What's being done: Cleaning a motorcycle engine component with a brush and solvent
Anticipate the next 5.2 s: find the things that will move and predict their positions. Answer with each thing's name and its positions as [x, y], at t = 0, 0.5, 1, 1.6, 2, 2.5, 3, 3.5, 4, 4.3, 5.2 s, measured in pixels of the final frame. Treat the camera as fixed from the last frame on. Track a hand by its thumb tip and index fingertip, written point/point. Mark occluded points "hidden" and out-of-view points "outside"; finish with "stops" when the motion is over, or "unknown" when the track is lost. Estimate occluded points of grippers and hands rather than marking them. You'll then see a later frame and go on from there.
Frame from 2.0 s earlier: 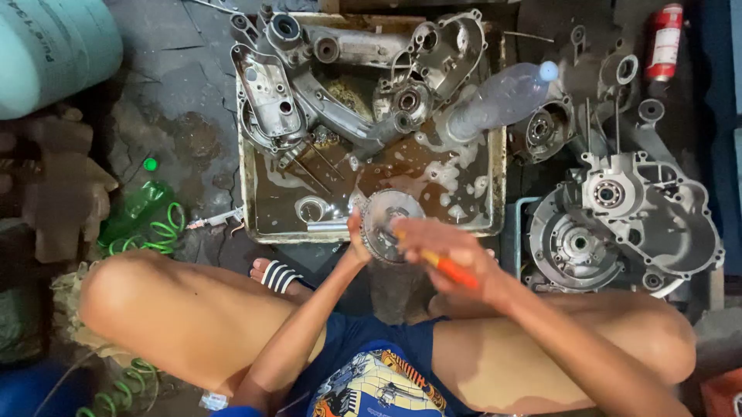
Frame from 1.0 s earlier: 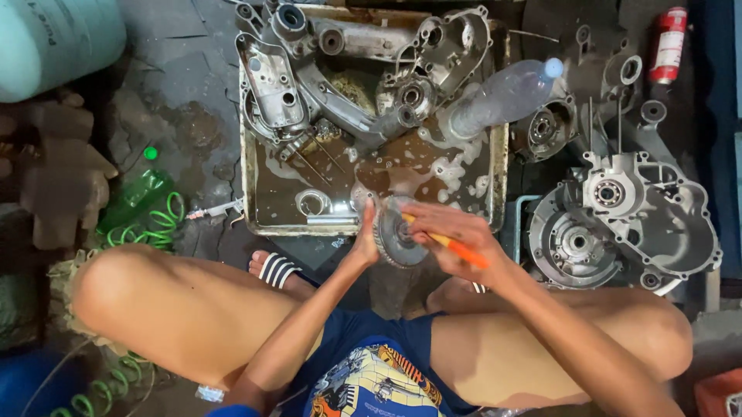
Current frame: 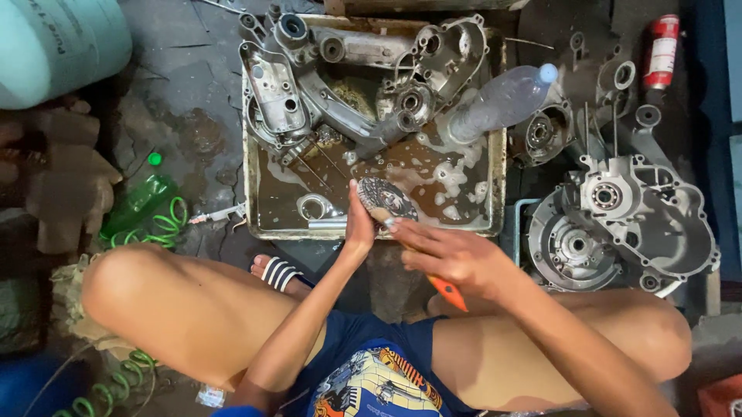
round toothed metal clutch gear: [386, 203] [379, 199] [374, 192] [373, 198] [372, 200] [369, 205] [365, 210] [358, 214] [356, 224] [362, 226] [398, 219]
orange-handled paintbrush: [420, 259] [418, 264] [449, 252] [483, 227] [471, 232] [467, 224] [475, 214] [480, 208] [482, 206] [485, 197] [446, 218]
left hand: [350, 182]/[360, 182] [338, 174]/[370, 179] [326, 178]/[373, 195] [325, 196]/[381, 194] [327, 197]/[378, 196] [330, 195]/[379, 204] [337, 194]/[380, 198] [339, 193]/[379, 192] [341, 197]/[378, 192] [345, 196]/[381, 188] [370, 194]/[405, 195]
right hand: [413, 278]/[413, 257] [413, 287]/[405, 269] [421, 254]/[419, 246] [460, 221]/[449, 227] [437, 227]/[437, 228] [437, 220]/[434, 216] [454, 211]/[445, 217] [465, 202]/[457, 209] [465, 203]/[456, 210] [465, 191]/[457, 199] [415, 217]/[410, 221]

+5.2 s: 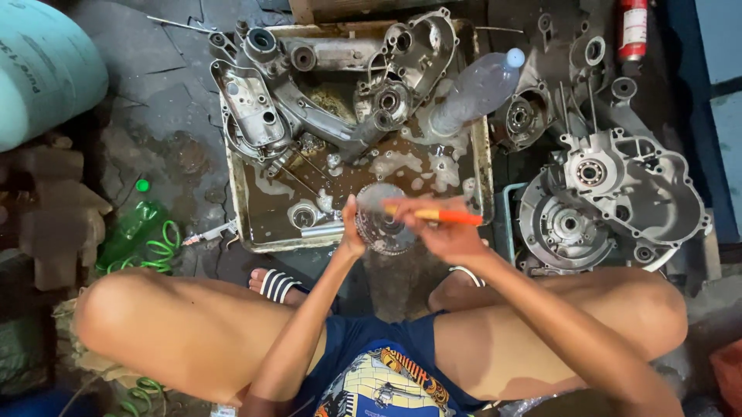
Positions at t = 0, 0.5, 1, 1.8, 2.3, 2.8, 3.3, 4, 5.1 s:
orange-handled paintbrush: [424, 213] [424, 206] [421, 210] [423, 207] [424, 204] [427, 196] [428, 196] [419, 207] [421, 211]
left hand: [355, 197]/[390, 195] [350, 195]/[391, 189] [356, 195]/[372, 192] [354, 195]/[383, 189] [348, 196]/[381, 187] [349, 193]/[380, 187] [347, 192]/[381, 188] [342, 193]/[372, 188] [339, 189]/[371, 178]
right hand: [395, 215]/[390, 220] [395, 208]/[392, 213] [397, 214]/[396, 218] [394, 208]/[394, 211] [401, 204]/[398, 209] [405, 195]/[401, 201] [406, 198]/[406, 204] [390, 212]/[392, 213] [398, 220]/[390, 218]

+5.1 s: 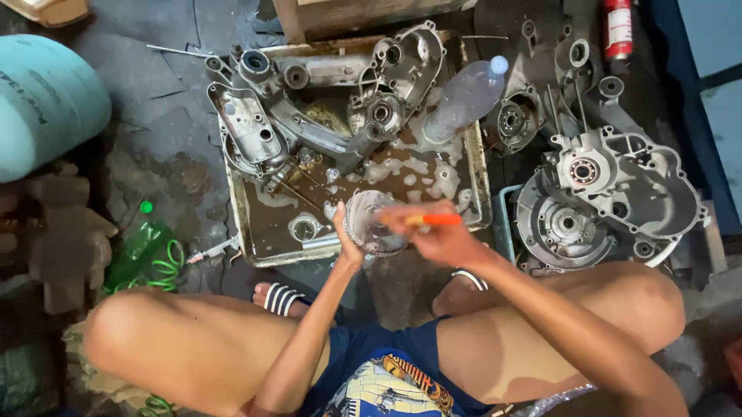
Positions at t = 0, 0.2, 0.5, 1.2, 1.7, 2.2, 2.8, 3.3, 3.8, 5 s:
round toothed metal clutch gear: [376, 222] [370, 220] [368, 218] [364, 216] [360, 215] [359, 216] [376, 233] [383, 237] stops
orange-handled paintbrush: [414, 219] [415, 216] [417, 227] [421, 232] [418, 235] [419, 229] [424, 210] [420, 228] [421, 235] [427, 214]
left hand: [336, 201]/[368, 189] [331, 202]/[360, 191] [327, 202]/[351, 190] [321, 205]/[342, 190] [317, 208]/[337, 191] [316, 210]/[339, 189] [338, 218]/[369, 203] [345, 220]/[379, 203] stops
right hand: [392, 228]/[384, 227] [392, 227]/[395, 225] [395, 234]/[394, 237] [397, 244]/[395, 245] [396, 244]/[395, 250] [397, 235]/[395, 237] [401, 217]/[398, 220] [401, 239]/[398, 242] [395, 248]/[395, 251] [408, 226]/[406, 223]

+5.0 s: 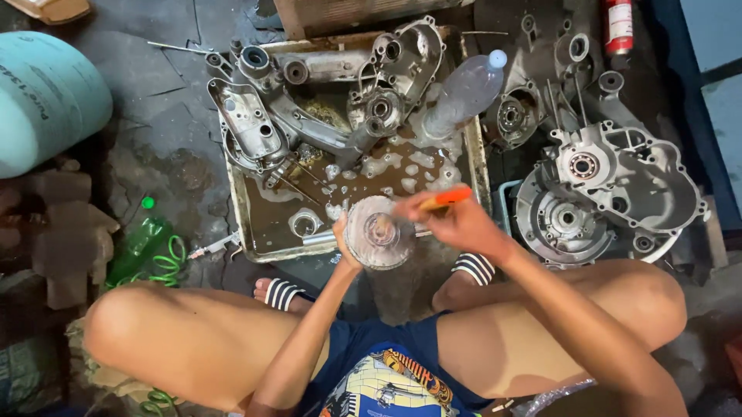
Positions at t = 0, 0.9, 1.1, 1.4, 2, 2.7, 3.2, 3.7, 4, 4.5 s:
round toothed metal clutch gear: [379, 233] [385, 238] [381, 236] [378, 233] [381, 236] [376, 231] [370, 226] [366, 228] [377, 236] [388, 245]
orange-handled paintbrush: [424, 206] [422, 215] [418, 225] [415, 231] [411, 235] [414, 230] [431, 217] [432, 221] [432, 207] [416, 230]
left hand: [342, 217]/[376, 202] [348, 215]/[385, 204] [343, 216]/[377, 205] [341, 215]/[366, 203] [343, 212]/[372, 199] [337, 215]/[360, 210] [332, 210]/[369, 196] [324, 214]/[364, 197] [334, 218]/[379, 204] [351, 219]/[391, 208]
right hand: [405, 217]/[404, 215] [393, 226]/[391, 227] [392, 236]/[391, 239] [389, 245]/[387, 249] [383, 249]/[383, 252] [392, 237]/[390, 241] [410, 231]/[405, 233] [409, 237]/[404, 240] [407, 221]/[404, 219] [401, 235]/[395, 239]

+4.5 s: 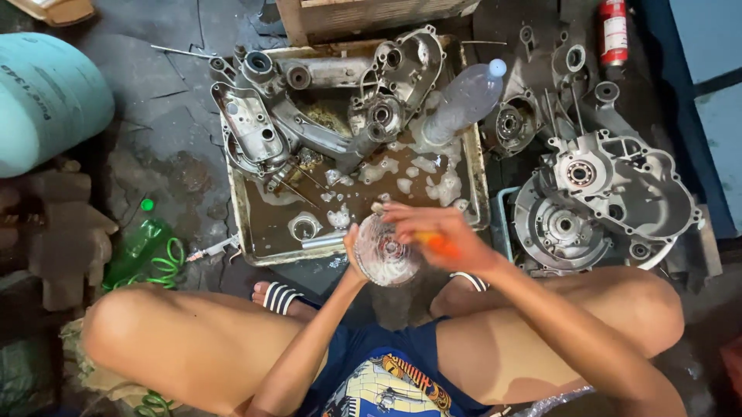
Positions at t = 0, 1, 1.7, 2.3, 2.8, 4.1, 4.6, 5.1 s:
round toothed metal clutch gear: [387, 249] [389, 246] [383, 241] [381, 238] [376, 232] [362, 231] [366, 235] [377, 245]
orange-handled paintbrush: [417, 233] [427, 213] [421, 242] [420, 245] [420, 235] [432, 210] [431, 214] [428, 224]
left hand: [351, 222]/[391, 212] [354, 221]/[383, 209] [347, 222]/[378, 212] [343, 220]/[371, 209] [335, 216]/[363, 202] [320, 217]/[356, 201] [322, 217]/[365, 204] [338, 227]/[371, 209]
right hand: [402, 237]/[396, 241] [400, 216]/[398, 220] [394, 247]/[387, 250] [394, 262]/[391, 262] [390, 244]/[388, 241] [406, 217]/[404, 216] [407, 225]/[404, 222] [395, 234]/[395, 238]

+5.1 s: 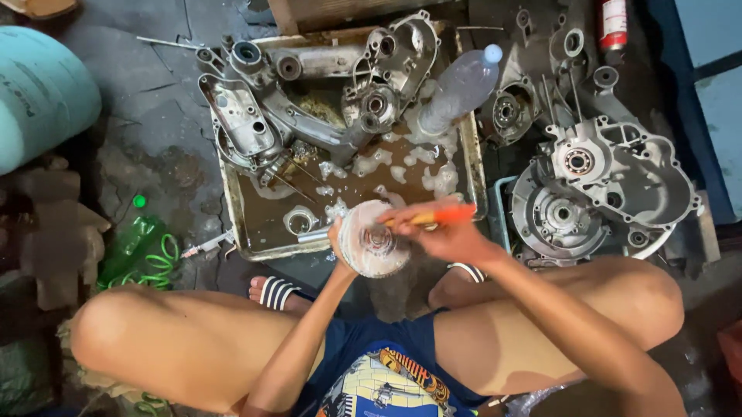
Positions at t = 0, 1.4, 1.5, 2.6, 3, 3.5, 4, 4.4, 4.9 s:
round toothed metal clutch gear: [374, 239] [373, 238] [372, 236] [371, 240] [372, 242] [376, 233] [367, 221] [360, 211] [343, 194]
orange-handled paintbrush: [423, 218] [417, 231] [422, 217] [422, 224] [425, 225] [434, 217] [433, 230] [440, 202] [421, 188]
left hand: [334, 221]/[367, 203] [335, 221]/[367, 205] [332, 217]/[369, 203] [331, 221]/[362, 209] [337, 221]/[372, 210] [335, 215]/[380, 206] [319, 209]/[349, 187] [314, 203]/[341, 175] [309, 190]/[331, 165]
right hand: [390, 229]/[390, 232] [391, 251]/[386, 251] [399, 229]/[397, 229] [404, 233]/[401, 237] [411, 235]/[410, 240] [406, 221]/[406, 228] [404, 244]/[403, 242] [404, 208]/[404, 210] [384, 195]/[384, 200]

